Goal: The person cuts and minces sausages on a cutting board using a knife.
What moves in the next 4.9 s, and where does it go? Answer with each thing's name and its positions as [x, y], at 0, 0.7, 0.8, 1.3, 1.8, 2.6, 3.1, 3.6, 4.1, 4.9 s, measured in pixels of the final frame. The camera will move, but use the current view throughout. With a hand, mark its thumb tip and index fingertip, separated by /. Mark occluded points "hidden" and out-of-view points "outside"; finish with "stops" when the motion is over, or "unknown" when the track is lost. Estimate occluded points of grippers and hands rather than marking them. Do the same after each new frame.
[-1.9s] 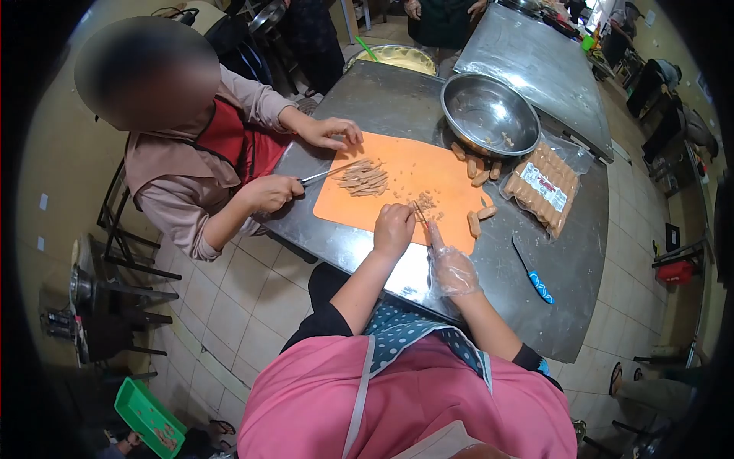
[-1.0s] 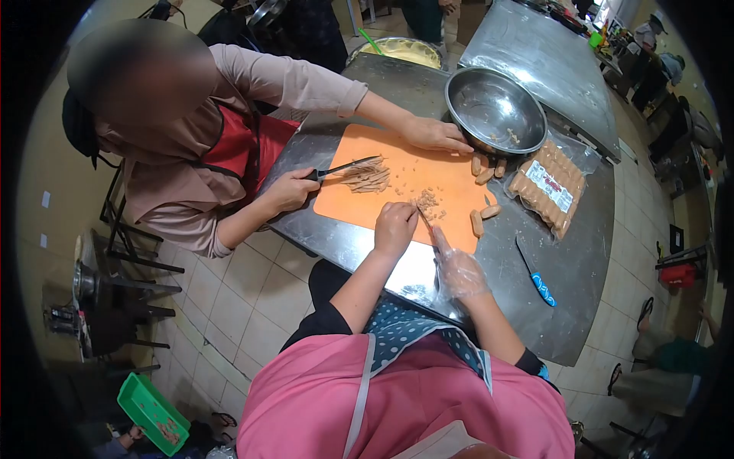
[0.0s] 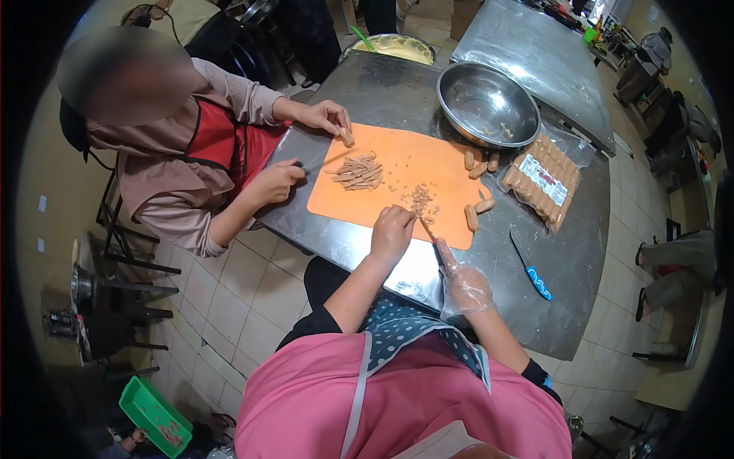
red-handled knife: [432, 238] [431, 240] [428, 235] [427, 240] [425, 243] [416, 238] [429, 241] [460, 232] [446, 233] [431, 239]
thin sausage strip: [416, 215] [415, 217] [413, 218] [412, 218] hidden hidden hidden hidden [390, 235] [395, 226]
left hand: [413, 219]/[412, 217] [410, 222]/[409, 220] [410, 223]/[408, 221] [408, 223]/[407, 222] [405, 224]/[401, 226] [402, 227]/[400, 227] [403, 223]/[402, 221] [429, 223]/[427, 219] [389, 205]/[385, 206] [388, 232]/[387, 227]
right hand: [447, 275]/[441, 241] [443, 277]/[441, 245] [440, 272]/[437, 240] [439, 276]/[437, 244] [443, 282]/[437, 250] [429, 269]/[425, 237] [443, 274]/[439, 243] [466, 265]/[472, 232] [457, 268]/[459, 236] [445, 273]/[442, 243]

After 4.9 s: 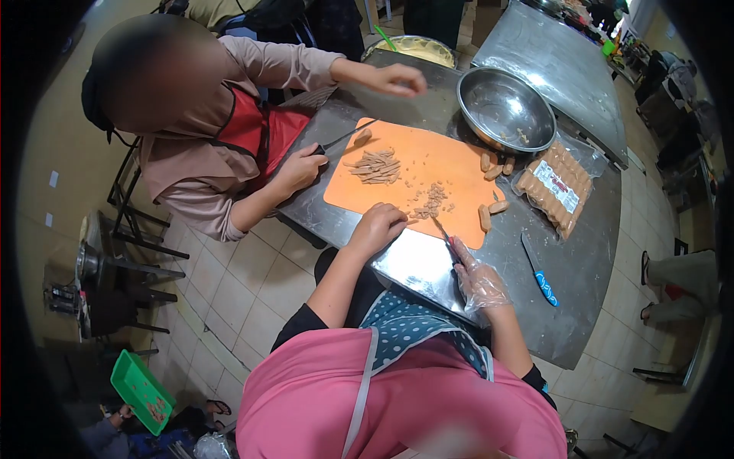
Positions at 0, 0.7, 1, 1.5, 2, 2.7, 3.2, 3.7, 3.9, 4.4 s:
thin sausage strip: [411, 221] [419, 205] [422, 208] [427, 212] [428, 210] [429, 213] [427, 211] stops
left hand: [404, 227]/[403, 222] [415, 207]/[413, 198] [422, 222]/[421, 205] [423, 218]/[423, 206] [425, 215]/[423, 207] [422, 215]/[423, 209] stops

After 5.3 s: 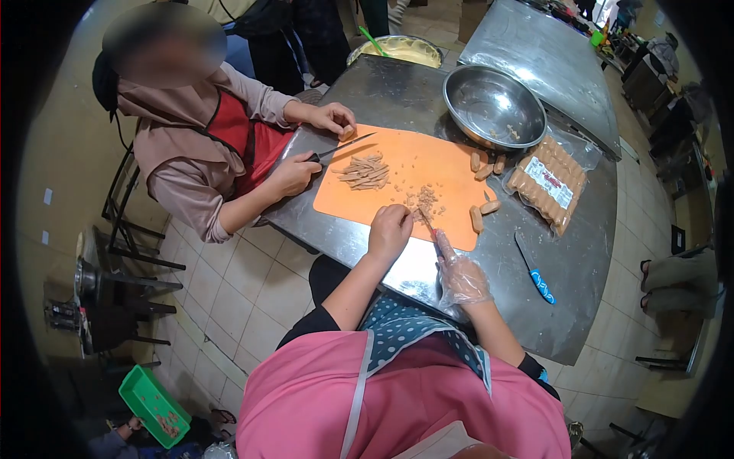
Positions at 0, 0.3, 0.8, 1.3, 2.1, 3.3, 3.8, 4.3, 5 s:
red-handled knife: [430, 227] [427, 227] [426, 232] [420, 227] [426, 237] [413, 230] [426, 234] [414, 233] [415, 236]
left hand: [411, 216]/[407, 217] [410, 218]/[412, 213] [412, 217]/[409, 216] [409, 220]/[408, 218] [407, 220]/[405, 220] [404, 223]/[401, 224] [402, 224]/[401, 223] [403, 223]/[399, 226] [399, 222]/[393, 223]
right hand: [442, 263]/[441, 233] [438, 261]/[437, 230] [444, 272]/[436, 237] [436, 264]/[429, 233] [443, 273]/[434, 239] [430, 264]/[423, 231] [438, 266]/[434, 236] [430, 264]/[422, 235] [433, 269]/[425, 240]

